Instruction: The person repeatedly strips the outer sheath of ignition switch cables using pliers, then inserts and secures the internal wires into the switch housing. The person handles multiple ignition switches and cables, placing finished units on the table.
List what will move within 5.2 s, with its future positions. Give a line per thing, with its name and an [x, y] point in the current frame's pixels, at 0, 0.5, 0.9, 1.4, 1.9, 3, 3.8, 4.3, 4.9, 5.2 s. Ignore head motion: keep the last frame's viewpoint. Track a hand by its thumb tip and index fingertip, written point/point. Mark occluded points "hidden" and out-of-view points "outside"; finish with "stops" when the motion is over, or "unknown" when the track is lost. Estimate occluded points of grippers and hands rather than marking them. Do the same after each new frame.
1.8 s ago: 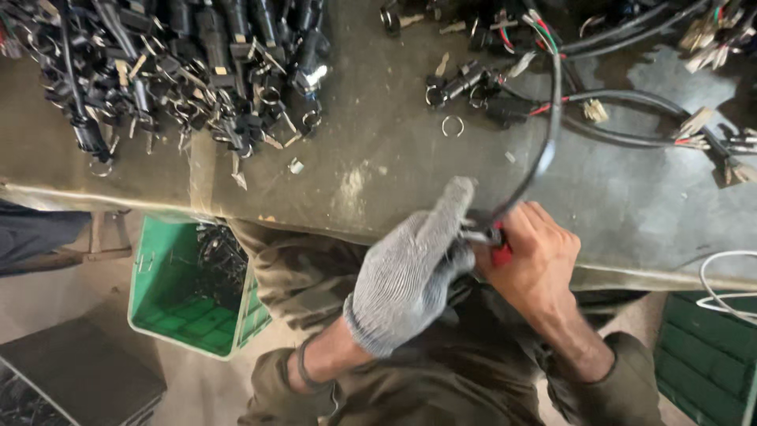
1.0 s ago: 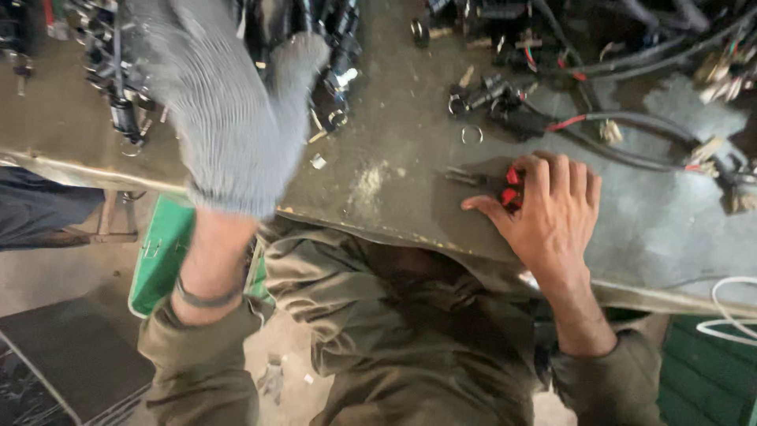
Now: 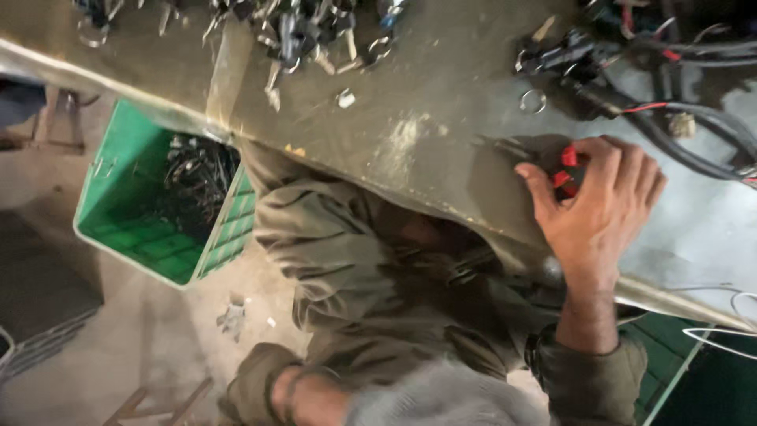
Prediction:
red-handled pliers: [561, 166] [563, 165] [572, 161] [604, 163] stops
ignition switch with cable: [648, 108] [648, 108] [648, 108] [641, 102] [640, 180] [460, 125] hidden hidden hidden hidden
ignition switch with cable: [585, 59] [585, 59] [585, 59] [585, 59] [585, 59] [585, 59] [607, 67] [604, 157] [586, 200] [551, 244]
left hand: [433, 357]/[440, 318] [263, 210]/[265, 207] [258, 147]/[263, 142] [310, 225]/[295, 209] [609, 216]/[619, 142] [420, 121]/[457, 111] [518, 157]/[533, 120] [547, 184]/[599, 119] [538, 240]/[550, 196] [507, 256]/[501, 235]
right hand: [526, 171]/[582, 154] [524, 170]/[580, 154] [529, 161]/[589, 143] [616, 130]/[647, 84] [619, 192]/[612, 182] [501, 215]/[523, 206] [595, 95]/[635, 71] [586, 191]/[600, 160] [592, 204]/[602, 188] [547, 262]/[596, 218]

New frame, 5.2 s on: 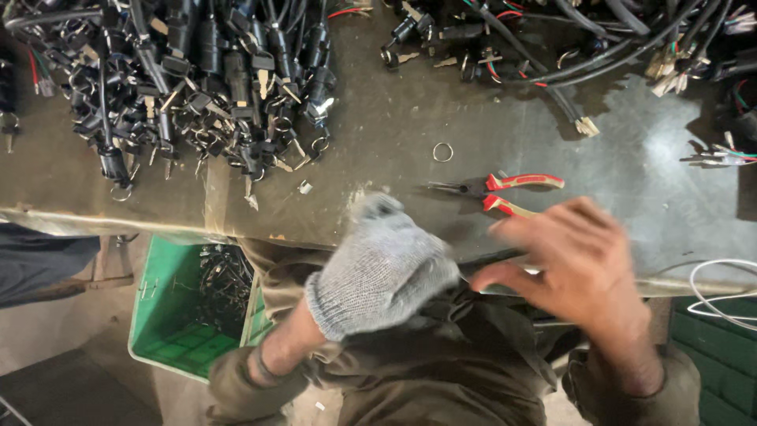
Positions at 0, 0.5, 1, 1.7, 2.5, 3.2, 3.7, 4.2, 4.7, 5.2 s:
ignition switch with cable: [464, 267] [435, 201] [418, 234] [399, 251] [419, 243] [420, 251] [422, 256] [426, 246] [432, 224] [532, 248]
left hand: [445, 284]/[432, 269] [410, 218]/[442, 203] [443, 250]/[425, 232] [446, 254]/[431, 235] [453, 260]/[453, 235] [435, 266]/[418, 251] [440, 271]/[430, 253] [440, 262]/[434, 233] [361, 204]/[367, 171] [523, 306]/[529, 298]
right hand: [488, 281]/[512, 235] [473, 235]/[491, 186] [453, 234]/[462, 210] [458, 259]/[454, 226] [489, 244]/[484, 222] [490, 243]/[480, 220] [480, 247]/[486, 222] [450, 266]/[478, 225] [484, 265]/[497, 236] [566, 233]/[523, 215]

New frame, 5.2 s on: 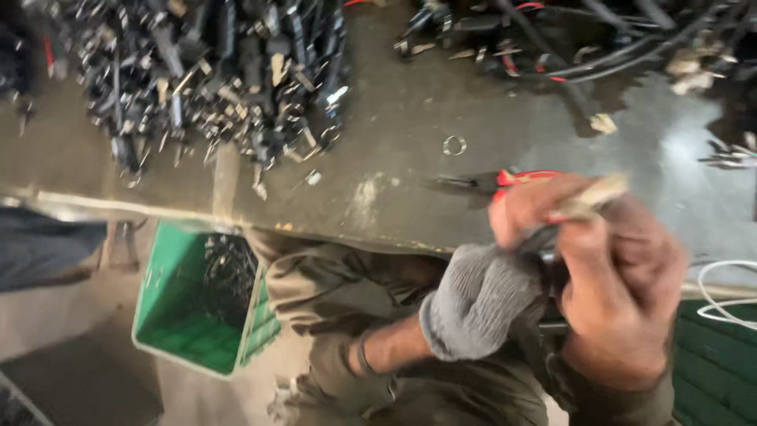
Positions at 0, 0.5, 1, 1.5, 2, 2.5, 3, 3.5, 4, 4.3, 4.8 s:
red-handled pliers: [500, 181] [500, 181] [500, 181] [500, 181] [500, 181] [500, 181] [500, 181] [500, 181] [500, 181] [514, 192] [493, 226]
ignition switch with cable: [546, 243] [579, 210] [412, 236] [405, 219] [414, 213] [401, 220] [438, 199] [422, 247] [439, 179] [486, 194] [510, 214]
left hand: [532, 303]/[537, 296] [492, 254]/[499, 256] [452, 242]/[444, 214] [466, 237]/[439, 205] [464, 245]/[437, 206] [460, 245]/[432, 203] [478, 265]/[469, 221] [471, 288]/[477, 272] [439, 216]/[450, 182] [446, 240]/[463, 224] [456, 252]/[466, 207]
right hand: [582, 228]/[537, 210] outside/[712, 87] [485, 242]/[476, 212] [486, 245]/[477, 205] [482, 258]/[477, 216] [464, 258]/[465, 217] [474, 249]/[465, 251] [480, 284]/[446, 257] [444, 271]/[471, 212] [505, 217]/[524, 190] [484, 239]/[483, 217]

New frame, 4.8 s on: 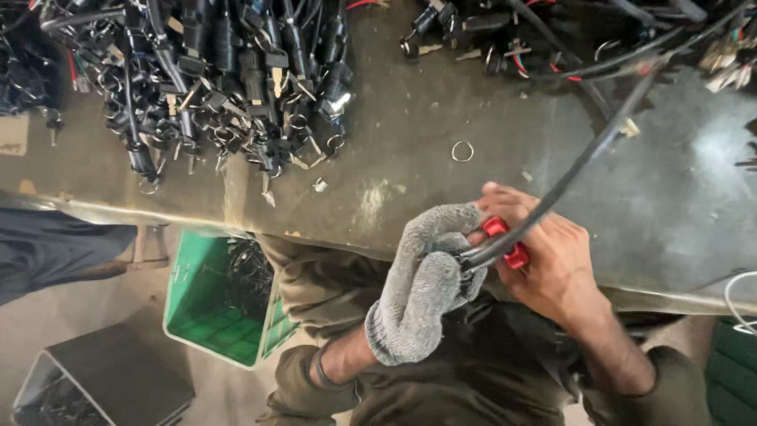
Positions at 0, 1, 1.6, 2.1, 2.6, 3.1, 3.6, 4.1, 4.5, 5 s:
red-handled pliers: [502, 240] [501, 258] [500, 279] [491, 254] [530, 191] stops
ignition switch with cable: [520, 227] [499, 212] [504, 265] [506, 216] hidden hidden hidden hidden hidden hidden
ignition switch with cable: hidden hidden hidden hidden [570, 48] [515, 182] [454, 272] [469, 252] [518, 238] [594, 326]
left hand: [462, 267]/[473, 219] [463, 266]/[458, 218] [476, 320]/[484, 239] [464, 269]/[454, 197] [287, 82]/[194, 11] [509, 234]/[495, 189] [491, 238]/[505, 213] [388, 196]/[421, 182] [461, 237]/[474, 220] [562, 345]/[560, 311]
right hand: [496, 248]/[494, 226] [488, 263]/[513, 252] [469, 262]/[482, 245] [478, 251]/[492, 232] [551, 98]/[557, 71] [557, 168]/[576, 147] [476, 300]/[466, 275] [471, 260]/[468, 238] [477, 252]/[481, 249] [663, 305]/[636, 260]

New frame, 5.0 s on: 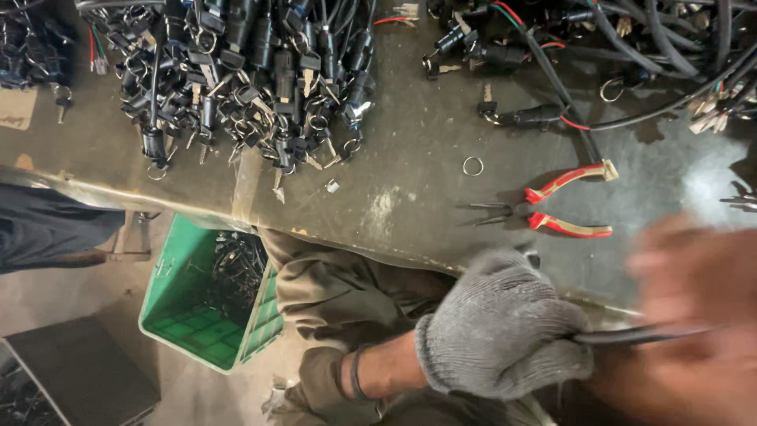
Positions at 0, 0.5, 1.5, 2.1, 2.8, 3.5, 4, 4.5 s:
red-handled pliers: [533, 209] [533, 209] [533, 209] [533, 209] [533, 209] [535, 213] [529, 252] [512, 263]
ignition switch with cable: [597, 337] [450, 231] [446, 234] [468, 226] [470, 241] [452, 195] [521, 223] [525, 241]
left hand: [560, 358]/[560, 325] [462, 233]/[468, 208] [483, 274]/[479, 234] [490, 278]/[497, 229] [487, 282]/[495, 267] [436, 228]/[454, 212] [473, 265]/[485, 239] [496, 297]/[493, 224]
right hand: [667, 317]/[647, 272] [470, 257]/[459, 232] [488, 268]/[488, 236] [491, 270]/[485, 275] [494, 277]/[471, 264] [516, 234]/[547, 191] [519, 262]/[515, 233] [486, 263]/[508, 242]

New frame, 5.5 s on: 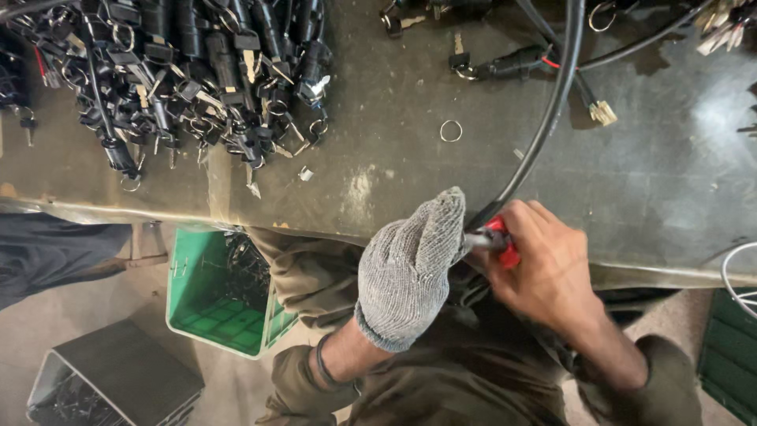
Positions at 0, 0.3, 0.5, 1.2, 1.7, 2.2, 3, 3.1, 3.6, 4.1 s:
red-handled pliers: [499, 241] [493, 241] [506, 247] [513, 246] [504, 223] [515, 158] stops
ignition switch with cable: [503, 199] [508, 198] [513, 240] [516, 235] [492, 230] hidden hidden hidden hidden hidden
ignition switch with cable: [556, 64] [556, 64] [556, 64] [556, 64] [556, 64] [561, 60] [496, 197] [509, 201] [460, 254] [453, 238]
left hand: [451, 243]/[457, 191] [471, 270]/[456, 196] [486, 305]/[487, 220] [482, 294]/[484, 212] [469, 264]/[464, 184] [219, 58]/outside [476, 257]/[458, 213] [481, 258]/[468, 217] [451, 266]/[452, 238] [401, 214]/[423, 191]
right hand: [479, 247]/[506, 229] [475, 234]/[490, 218] [462, 241]/[480, 221] [479, 230]/[495, 216] [474, 227]/[492, 203] [568, 70]/[581, 50] [512, 201]/[533, 183] [528, 193]/[522, 175] [470, 266]/[466, 240] [466, 240]/[464, 234]

